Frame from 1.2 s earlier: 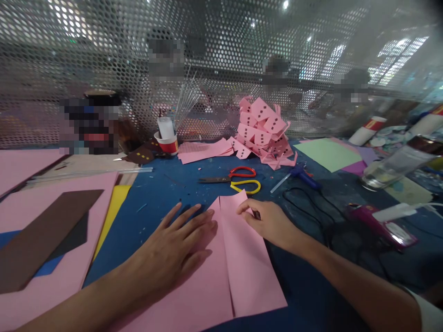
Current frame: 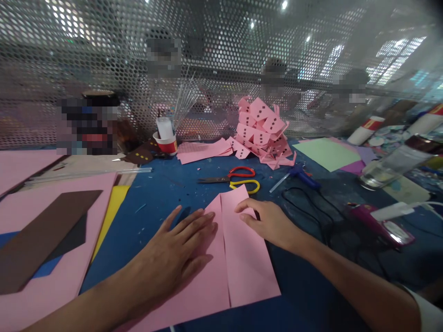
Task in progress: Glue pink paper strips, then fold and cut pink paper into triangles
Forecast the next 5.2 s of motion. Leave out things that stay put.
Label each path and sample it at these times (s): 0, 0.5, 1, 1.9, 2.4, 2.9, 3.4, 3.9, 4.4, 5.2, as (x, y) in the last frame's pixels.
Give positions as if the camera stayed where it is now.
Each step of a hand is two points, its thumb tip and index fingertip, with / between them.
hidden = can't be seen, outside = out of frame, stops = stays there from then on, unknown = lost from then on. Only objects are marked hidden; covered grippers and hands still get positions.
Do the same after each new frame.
pink paper square folded into a triangle: (197, 279) (197, 280) (196, 267) (196, 274) (197, 253) (198, 254) (196, 248) (189, 248) (191, 249) (189, 245)
rectangular pink paper strip: (247, 247) (248, 250) (244, 237) (245, 239) (242, 230) (242, 231) (241, 225) stops
left hand: (208, 256)/(221, 228) (208, 256)/(221, 229) (206, 246)/(217, 215) (207, 261)/(221, 227) (207, 267)/(223, 232) (207, 268)/(222, 232) (209, 270)/(227, 234) (204, 281)/(224, 247) (205, 281)/(224, 248) (204, 283)/(225, 261)
right hand: (244, 215)/(236, 213) (246, 217)/(236, 219) (243, 213)/(234, 210) (244, 219)/(234, 222) (242, 216)/(234, 214) (242, 223)/(232, 226) (243, 221)/(233, 222) (247, 236)/(237, 231) (249, 236)/(240, 237) (249, 240)/(241, 237)

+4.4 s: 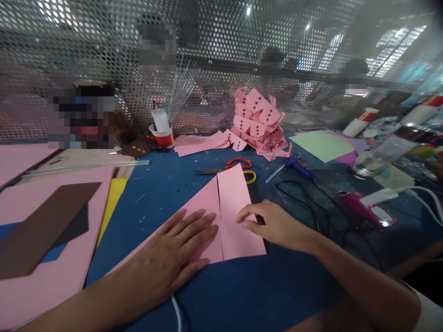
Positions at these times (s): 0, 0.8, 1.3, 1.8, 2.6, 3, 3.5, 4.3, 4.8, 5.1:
pink paper square folded into a triangle: (190, 235) (188, 232) (189, 232) (190, 230) (191, 228) (187, 230) (188, 225) stops
rectangular pink paper strip: (238, 210) (240, 211) (242, 208) (242, 209) (243, 202) (266, 179) (211, 114) (191, 145) stops
left hand: (204, 263)/(221, 233) (203, 264)/(223, 244) (203, 261)/(225, 247) (202, 259)/(223, 250) (200, 257)/(223, 254) (204, 260)/(220, 256) stops
right hand: (245, 222)/(236, 223) (245, 226)/(238, 223) (246, 234)/(241, 237) (246, 236)/(239, 234) (251, 233)/(240, 230) (276, 187)/(260, 187) (226, 134)/(223, 138) (206, 158)/(204, 154) (202, 156)/(199, 148) (200, 152)/(199, 145)

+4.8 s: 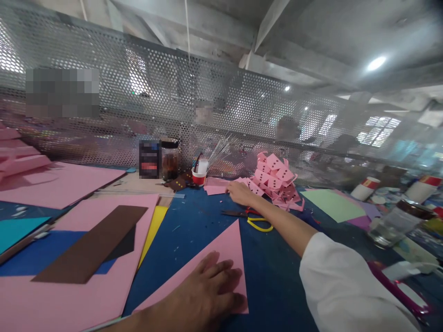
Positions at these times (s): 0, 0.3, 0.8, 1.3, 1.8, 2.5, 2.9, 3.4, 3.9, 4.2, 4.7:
pink paper square folded into a triangle: (213, 263) (213, 263) (213, 263) (213, 263) (213, 263) (214, 263) (218, 268) (219, 270) (220, 279) (223, 276) (233, 243)
rectangular pink paper strip: (219, 186) (218, 184) (218, 183) (223, 182) (227, 181) stops
left hand: (232, 307)/(245, 306) (234, 306)/(244, 306) (235, 307)/(245, 305) (236, 307)/(245, 307) (234, 307)/(247, 310) (229, 300)/(246, 283) (230, 297)/(237, 258) (226, 293)/(231, 242) (210, 260)/(224, 244) (217, 253)/(222, 243) (222, 253)/(220, 228)

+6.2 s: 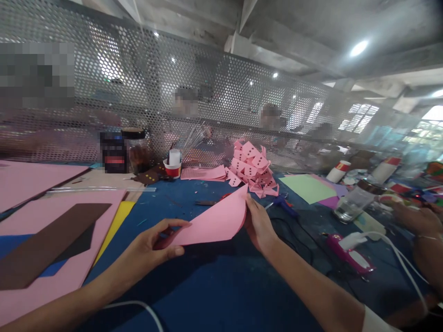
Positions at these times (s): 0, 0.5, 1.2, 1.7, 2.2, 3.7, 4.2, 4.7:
pink paper square folded into a triangle: (216, 221) (212, 229) (205, 225) (207, 214) (191, 202) (196, 215) (197, 223) (194, 219)
scissors with red and yellow handles: (211, 202) (211, 202) (211, 202) (211, 202) (211, 202) (254, 198) (262, 198) (261, 203)
left hand: (183, 245)/(186, 225) (181, 237)/(181, 236) (171, 219)/(165, 229) (169, 213)/(173, 213) (155, 197)/(153, 198) unknown
right hand: (247, 194)/(239, 199) (248, 193)/(238, 200) (243, 199)/(241, 193) (245, 197)/(244, 200) (242, 199)/(237, 201) (244, 204)/(248, 212) (246, 207)/(250, 209) (244, 210)/(246, 215)

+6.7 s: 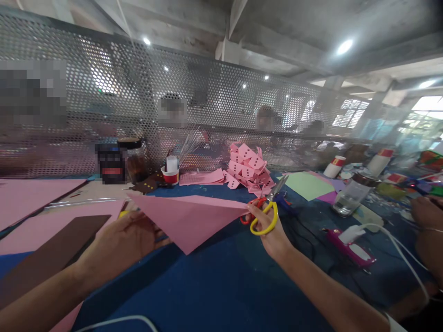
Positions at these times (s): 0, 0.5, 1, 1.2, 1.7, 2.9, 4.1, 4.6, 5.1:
pink paper square folded into a triangle: (188, 219) (182, 225) (173, 229) (171, 221) (188, 224) (186, 209) (160, 181) (165, 186) hidden
scissors with red and yellow handles: (267, 203) (259, 210) (250, 213) (253, 212) (265, 206) (262, 212) (233, 233) stops
right hand: (249, 205)/(251, 207) (243, 209)/(245, 212) (236, 219)/(239, 218) (237, 216)/(241, 215) (248, 206)/(250, 209) (240, 217)/(244, 217) (224, 247)/(229, 254) (224, 249)/(230, 256) (223, 251)/(229, 257)

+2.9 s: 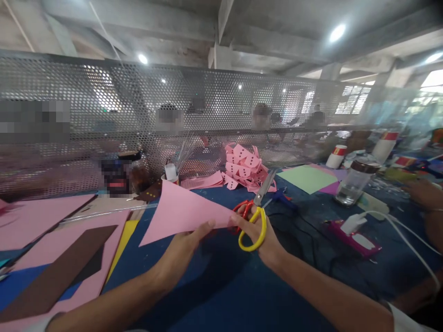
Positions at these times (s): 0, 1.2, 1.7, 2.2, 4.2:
pink paper square folded into a triangle: (180, 212) (153, 188) (159, 192) hidden (159, 196)
scissors with red and yellow handles: (255, 209) (228, 232) stops
right hand: (232, 215)/(237, 215) (219, 246)/(226, 252) (220, 248)/(227, 255) stops

